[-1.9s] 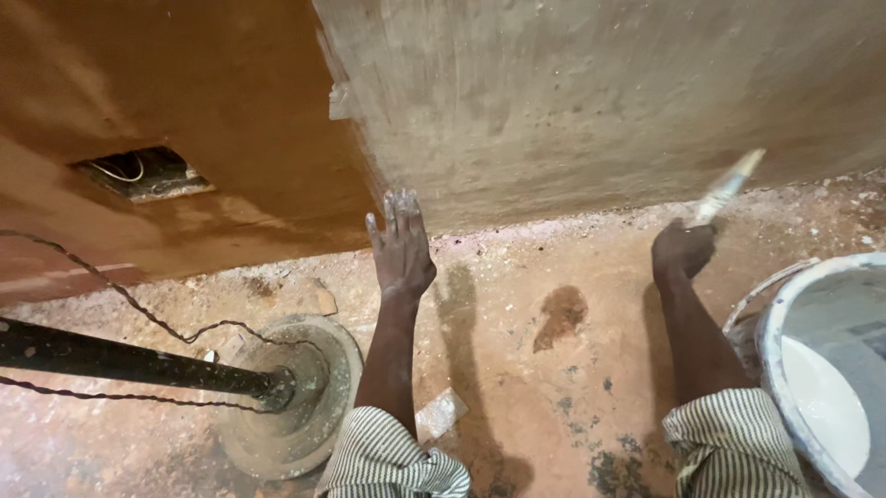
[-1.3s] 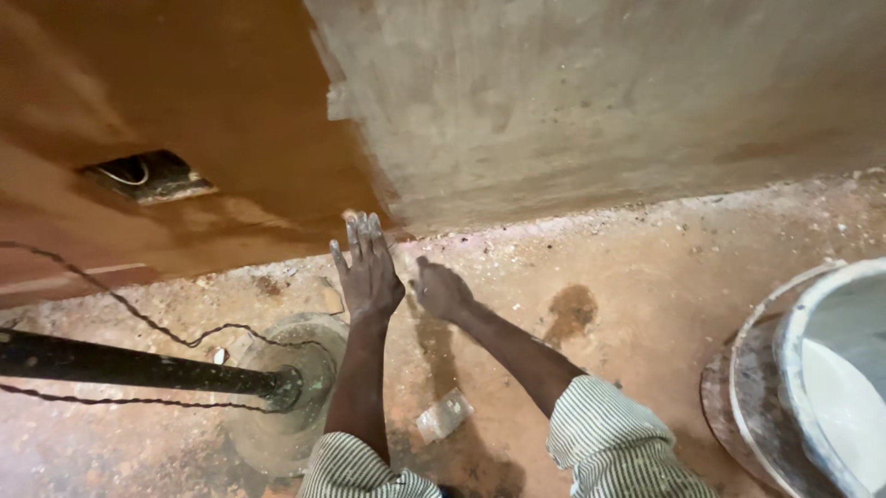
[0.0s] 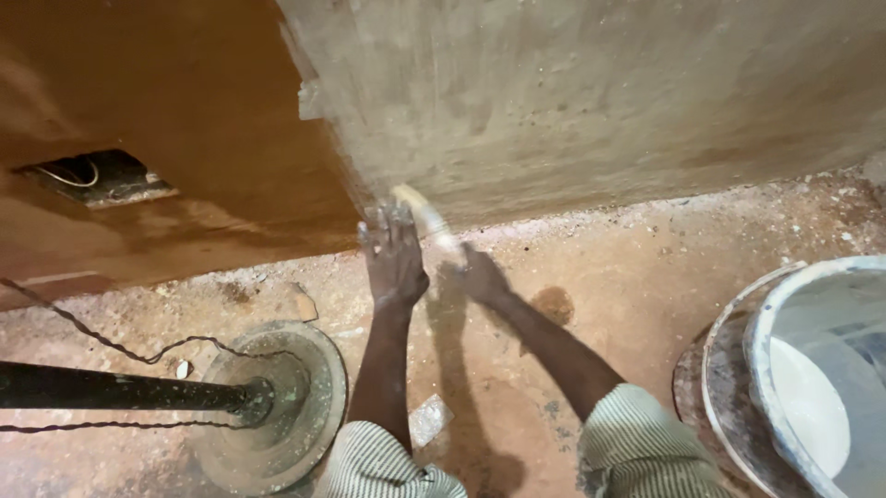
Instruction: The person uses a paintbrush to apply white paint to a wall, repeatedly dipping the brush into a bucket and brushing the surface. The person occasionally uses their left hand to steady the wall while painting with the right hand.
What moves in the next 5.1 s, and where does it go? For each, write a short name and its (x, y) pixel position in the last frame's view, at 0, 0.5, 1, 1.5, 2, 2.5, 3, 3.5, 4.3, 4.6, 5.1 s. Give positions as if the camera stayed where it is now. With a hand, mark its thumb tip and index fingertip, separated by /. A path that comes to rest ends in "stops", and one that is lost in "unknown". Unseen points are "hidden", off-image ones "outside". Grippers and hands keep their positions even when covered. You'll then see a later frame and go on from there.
paintbrush with pale bristles: (433, 224) (701, 225) (446, 243) (613, 196) (562, 230) (389, 183) (371, 101) (424, 173) (421, 206) (401, 133) (346, 15)
left hand: (408, 263)/(404, 206) (435, 274)/(422, 214) (427, 270)/(414, 214) (465, 262)/(453, 207) (435, 260)/(424, 202) (344, 272)/(321, 214) (350, 259)/(332, 201) (372, 254)/(345, 188) (364, 194)/(358, 123) (332, 174)/(335, 110) (261, 119)/(260, 38)
right hand: (451, 264)/(461, 246) (658, 234)/(670, 244) (463, 280)/(467, 256) (605, 234)/(623, 241) (567, 265)/(576, 262) (432, 208)/(418, 189) (430, 177)/(405, 131) (459, 214)/(456, 184) (447, 247)/(445, 219) (439, 171)/(440, 142) (423, 126)/(412, 71)

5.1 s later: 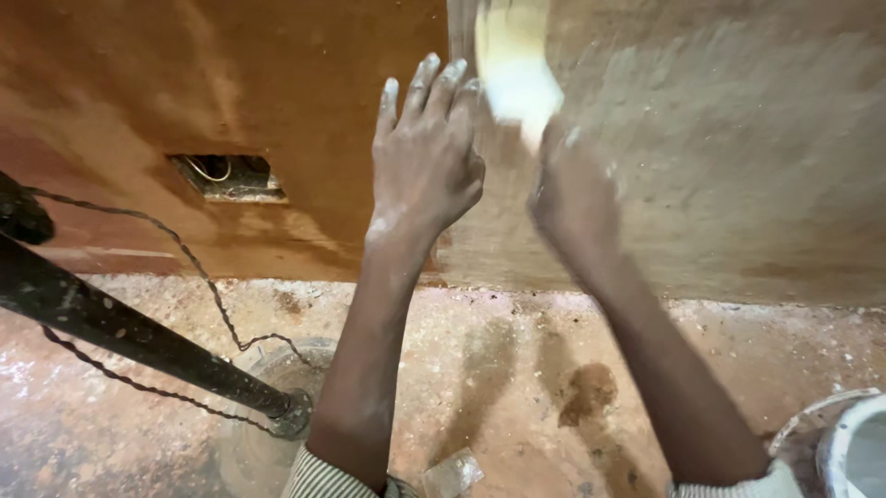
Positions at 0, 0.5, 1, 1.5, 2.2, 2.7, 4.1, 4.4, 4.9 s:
paintbrush with pale bristles: (521, 83) (573, 113) (541, 229) (641, 97) (591, 264) (726, 100) (708, 256) (792, 161) (719, 193)
left hand: (449, 149)/(467, 90) (452, 201)/(472, 155) (493, 202)/(510, 153) (516, 211)/(532, 157) (562, 213)/(585, 164) (595, 231)/(617, 180) (662, 247)/(678, 200) (666, 250)/(680, 204) (665, 239)/(681, 194)
right hand: (559, 177)/(561, 133) (597, 194)/(609, 172) (566, 280)/(565, 261) (654, 194)/(669, 175) (627, 296)/(621, 281) (722, 197)/(742, 177) (732, 290)/(732, 272) (815, 231)/(818, 198) (737, 260)/(742, 237)

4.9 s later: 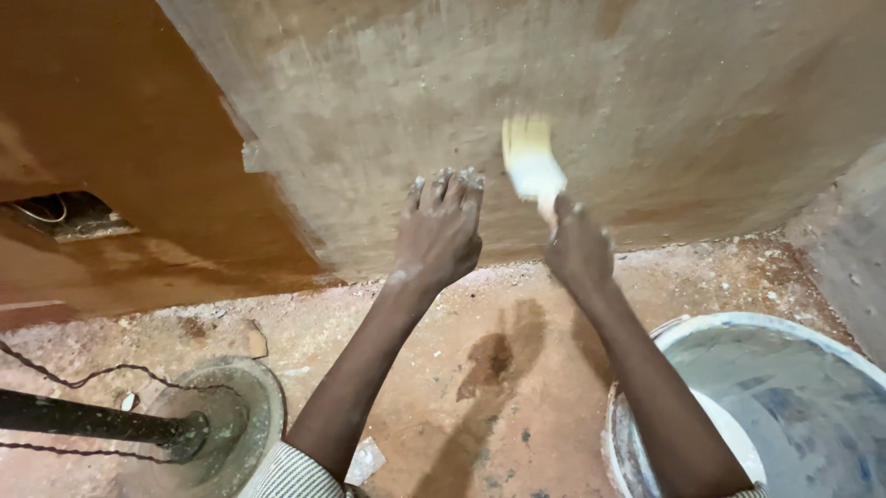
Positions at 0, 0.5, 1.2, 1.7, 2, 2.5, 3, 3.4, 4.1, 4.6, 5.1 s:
paintbrush with pale bristles: (534, 169) (534, 117) (499, 294) (515, 41) (450, 183) (431, 193) (471, 123) (487, 216) (521, 211) (630, 76) (609, 178)
left hand: (461, 225)/(471, 179) (432, 229)/(441, 181) (384, 250)/(390, 205) (354, 238)/(354, 194) (354, 242)/(356, 198) (347, 242)/(349, 199) (349, 241)/(353, 194) (376, 241)/(382, 193) (428, 244)/(438, 203) (454, 244)/(464, 203) (481, 244)/(492, 208)
right hand: (558, 231)/(562, 208) (564, 189)/(567, 162) (514, 309)/(532, 307) (488, 129)/(523, 121) (468, 240)/(490, 224) (453, 236)/(475, 229) (483, 197)/(510, 185) (502, 252)/(523, 244) (537, 260)/(554, 255) (630, 158)/(663, 151) (625, 226)/(641, 224)

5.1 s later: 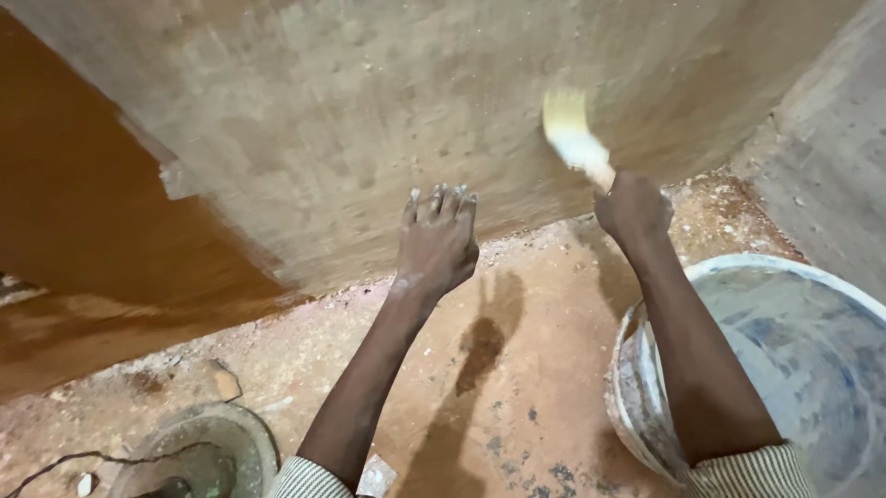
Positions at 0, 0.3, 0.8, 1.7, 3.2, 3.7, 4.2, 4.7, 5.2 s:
paintbrush with pale bristles: (577, 144) (602, 181) (643, 135) outside (464, 227) (420, 88) (439, 266) (591, 187) (297, 267)
left hand: (462, 235)/(467, 194) (485, 232)/(491, 191) (488, 240)/(490, 202) (501, 232)/(505, 190) (339, 271)/(337, 228) (331, 271)/(328, 225) (321, 283)/(315, 240) (260, 337)/(220, 284) (258, 298)/(212, 241)
right hand: (602, 190)/(617, 186) (634, 197)/(643, 187) (799, 22)/(843, 0) (747, 22)/(776, 15) (511, 263)/(516, 253) (456, 181)/(474, 162) (479, 299)/(488, 299) (550, 233)/(553, 239) (341, 318)/(355, 319)

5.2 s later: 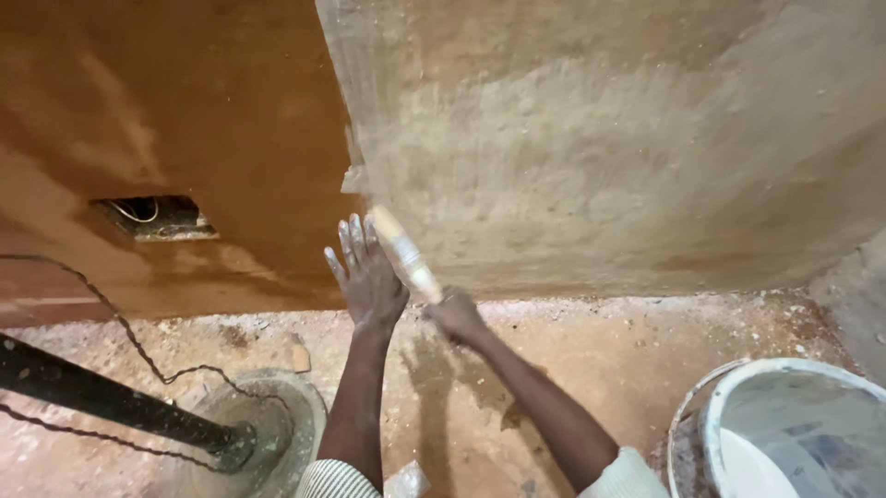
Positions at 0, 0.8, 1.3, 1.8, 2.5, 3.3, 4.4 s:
paintbrush with pale bristles: (407, 256) (557, 212) (529, 221) (653, 236) (591, 240) (451, 300) (496, 240)
left hand: (383, 272)/(365, 217) (423, 281)/(409, 225) (402, 279)/(397, 231) (431, 273)/(433, 274) (426, 282)/(435, 240) (414, 287)/(422, 244) (441, 274)/(454, 225)
right hand: (433, 309)/(444, 313) (537, 270)/(540, 274) (529, 273)/(535, 275) (621, 281)/(625, 287) (576, 289)/(582, 296) (461, 332)/(466, 337) (496, 298)/(503, 299)

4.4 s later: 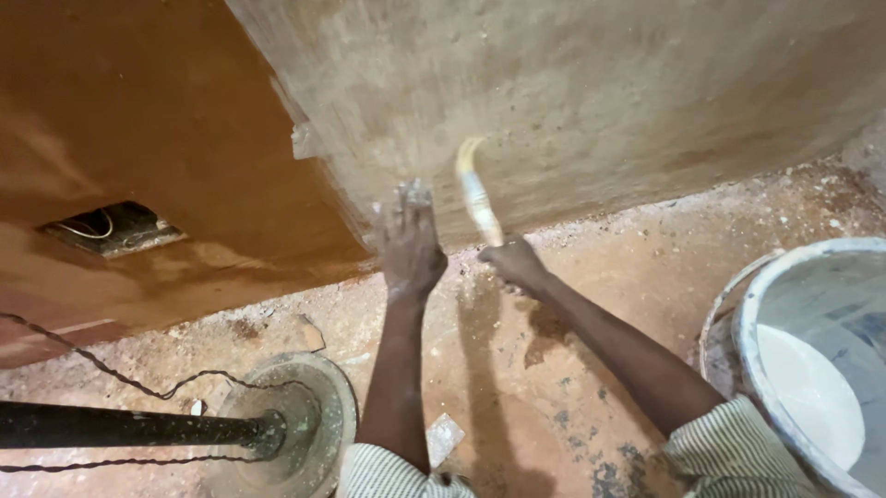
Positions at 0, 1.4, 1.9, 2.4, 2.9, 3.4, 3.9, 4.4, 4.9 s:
paintbrush with pale bristles: (476, 195) (408, 132) (750, 42) (431, 96) (719, 50) outside (485, 268) (492, 4) (528, 168)
left hand: (418, 241)/(423, 186) (352, 194)/(346, 101) (303, 161)/(277, 42) (352, 166)/(352, 65) (377, 172)/(387, 86) (347, 196)/(351, 116) (343, 199)/(341, 117) (360, 200)/(368, 123) (423, 197)/(440, 128)
right hand: (484, 257)/(493, 256) (431, 208)/(447, 211) (692, 108)/(701, 121) (451, 191)/(460, 175) (682, 123)/(683, 128) (613, 61)/(619, 88) (489, 279)/(505, 277) (505, 121)/(536, 111) (541, 206)/(565, 206)

